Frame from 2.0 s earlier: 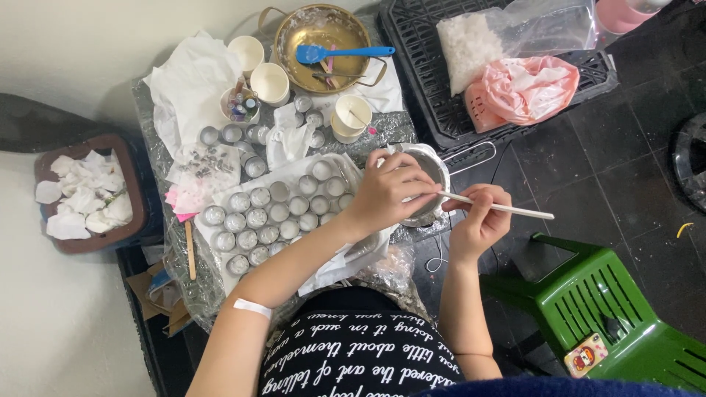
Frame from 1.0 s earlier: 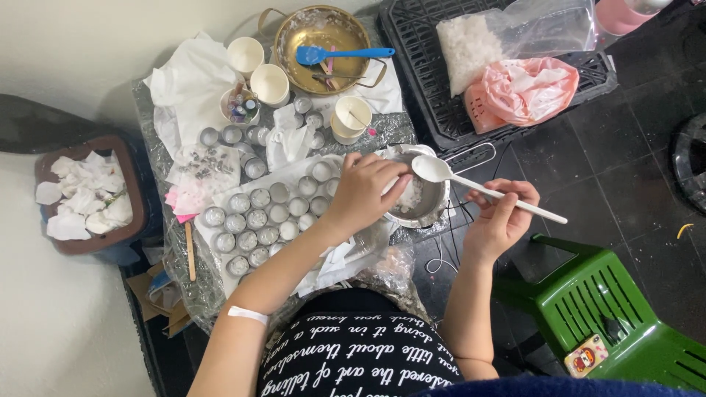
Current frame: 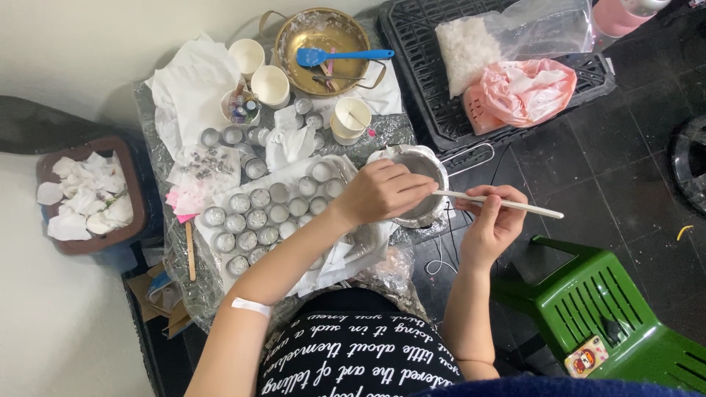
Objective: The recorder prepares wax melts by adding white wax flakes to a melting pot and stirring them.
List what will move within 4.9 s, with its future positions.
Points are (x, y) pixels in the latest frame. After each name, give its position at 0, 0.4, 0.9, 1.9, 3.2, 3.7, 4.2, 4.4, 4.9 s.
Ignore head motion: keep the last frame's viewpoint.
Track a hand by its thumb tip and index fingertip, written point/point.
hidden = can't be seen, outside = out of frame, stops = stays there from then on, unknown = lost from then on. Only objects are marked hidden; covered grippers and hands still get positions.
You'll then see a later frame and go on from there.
long white plastic spoon: (482, 200) (478, 196) (487, 195) (466, 205) (452, 201) (466, 201) (473, 203) (468, 205) (457, 205)
left hand: (421, 195)/(431, 187) (417, 198)/(426, 194) (416, 196)/(425, 186) (419, 184)/(422, 174) (424, 190)/(424, 185) (412, 193)/(416, 182) (425, 190)/(421, 182) stops
right hand: (496, 194)/(496, 189) (491, 190)/(492, 187) (504, 189)/(502, 184) (473, 202)/(476, 196) (456, 196)/(452, 194) (473, 198)/(476, 193) (483, 200)/(487, 196) (478, 201)/(483, 198) (463, 204)/(467, 200)

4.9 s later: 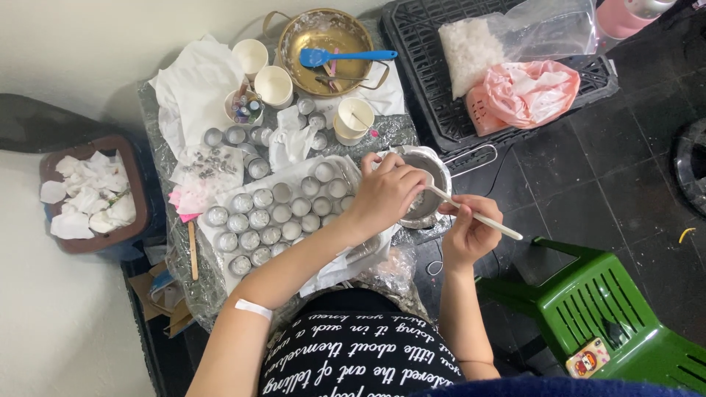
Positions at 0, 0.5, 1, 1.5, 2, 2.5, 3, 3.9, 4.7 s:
long white plastic spoon: (460, 206) (486, 204) (494, 204) (481, 212) (491, 207) stops
left hand: (422, 189)/(425, 182) (414, 187)/(405, 182) (419, 175)/(414, 171) (415, 180)/(411, 175) (414, 180)/(416, 166) (411, 188)/(417, 178) (416, 196)/(423, 191) (415, 195)/(413, 189) (416, 189)/(415, 180)
right hand: (466, 204)/(470, 200) (498, 202)/(501, 197) (515, 206)/(515, 200) (491, 210)/(496, 205) (507, 205)/(509, 202) (513, 200)/(512, 196) stops

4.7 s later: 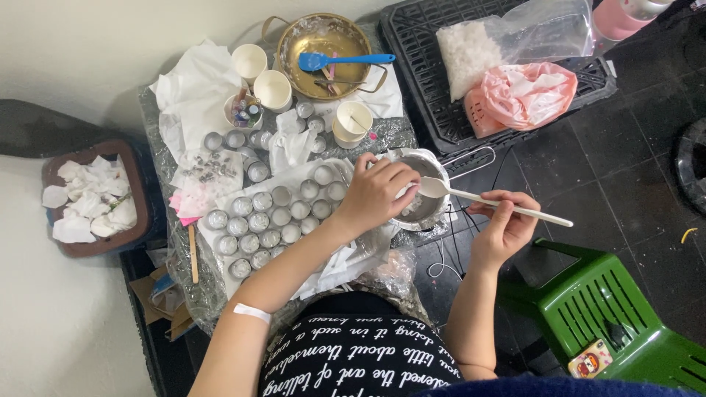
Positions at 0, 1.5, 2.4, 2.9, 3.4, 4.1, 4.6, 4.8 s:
long white plastic spoon: (495, 204) (480, 213) (484, 214) (490, 209) (494, 213) (490, 217) (484, 221) (474, 217)
left hand: (416, 188)/(415, 179) (419, 191)/(416, 185) (416, 193)/(419, 183) (410, 185)/(411, 185) (414, 190)/(415, 179) (421, 189)/(418, 178) (417, 182)/(415, 178) (433, 201)/(437, 190)
right hand: (509, 199)/(510, 195) (499, 217)/(502, 210) (501, 225)/(504, 218) (514, 225)/(518, 215) (521, 227)/(522, 219) (512, 232)/(514, 225) (504, 233)/(507, 226) (490, 224)/(493, 220)

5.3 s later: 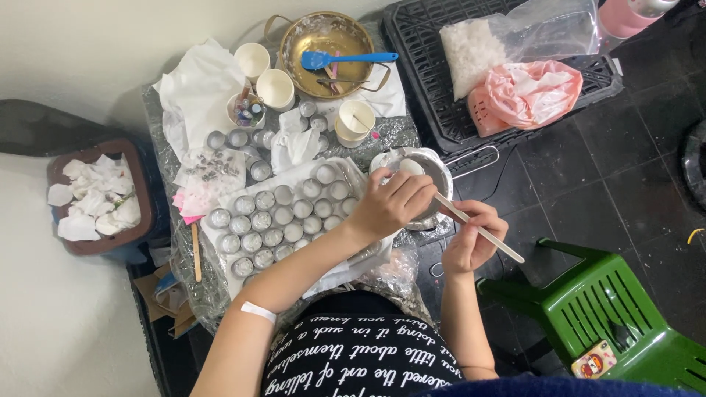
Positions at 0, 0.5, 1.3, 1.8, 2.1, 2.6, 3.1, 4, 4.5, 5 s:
long white plastic spoon: (461, 215) (463, 209) (461, 211) (461, 210) (486, 200) (483, 200) (482, 201) (476, 225) (321, 191) (274, 141)
left hand: (428, 196)/(431, 186) (425, 200)/(426, 191) (429, 192)/(433, 189) (425, 198)/(424, 196) (407, 196)/(412, 190) (423, 191)/(421, 163) (419, 189)/(423, 173) (342, 214)/(352, 207) (316, 193)/(322, 189) (234, 95)/(232, 91)
right hand: (474, 222)/(476, 216) (477, 215)/(478, 211) (471, 217)/(475, 216) (470, 214)/(475, 212) (508, 210)/(515, 204) (509, 209)/(513, 204) (507, 208)/(512, 204) (500, 234)/(499, 221) (315, 221)/(310, 206) (356, 179)/(347, 169)

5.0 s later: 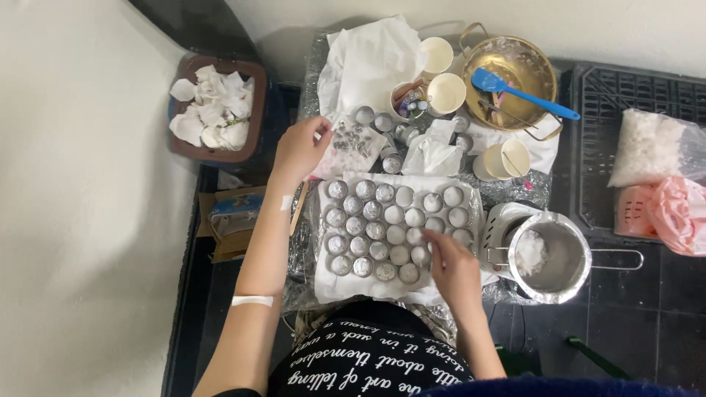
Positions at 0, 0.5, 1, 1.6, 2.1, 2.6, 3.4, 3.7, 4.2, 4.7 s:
long white plastic spoon: (358, 185) (325, 130) (285, 176) stops
blue silicone spatula: (524, 96) (524, 96) (524, 96) (438, 93) (444, 78) (539, 211) (591, 309) (596, 304) (601, 298) (606, 309)
left hand: (331, 134)/(329, 129) (330, 133)/(329, 129) (380, 171)/(385, 172) (385, 182)/(384, 178) (386, 184)/(383, 178) (417, 176)/(413, 154) (492, 227)/(490, 225) (497, 238)/(500, 229) (506, 270)/(509, 266) (500, 237)/(510, 234)
right hand: (431, 243)/(425, 231) (434, 237)/(426, 210) (507, 133)/(511, 113) (460, 113)/(463, 103) (466, 96)/(464, 83) (548, 221)/(552, 201) (560, 320)/(564, 308) stops

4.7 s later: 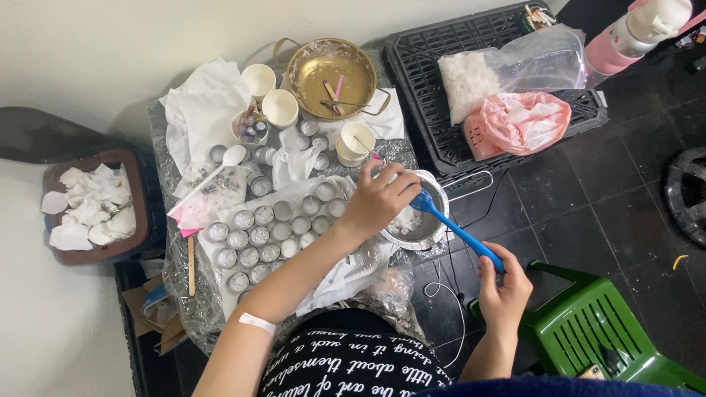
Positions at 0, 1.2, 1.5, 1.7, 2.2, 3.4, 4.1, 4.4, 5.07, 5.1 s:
left hand: (409, 192)/(415, 188) (402, 215)/(414, 210) (431, 212)/(433, 201) (429, 211)/(428, 206) (422, 208)/(427, 203) (422, 213)/(423, 185) (427, 204)/(419, 191) (416, 200)/(421, 173) (422, 215)/(424, 182) (422, 215)/(423, 181)
right hand: (483, 256)/(486, 246) (500, 260)/(505, 249) (490, 261)/(495, 251) (488, 262)/(494, 251) (494, 261)/(498, 251) (471, 261)/(477, 255) (455, 251)/(443, 259) (464, 246)/(467, 235) stops

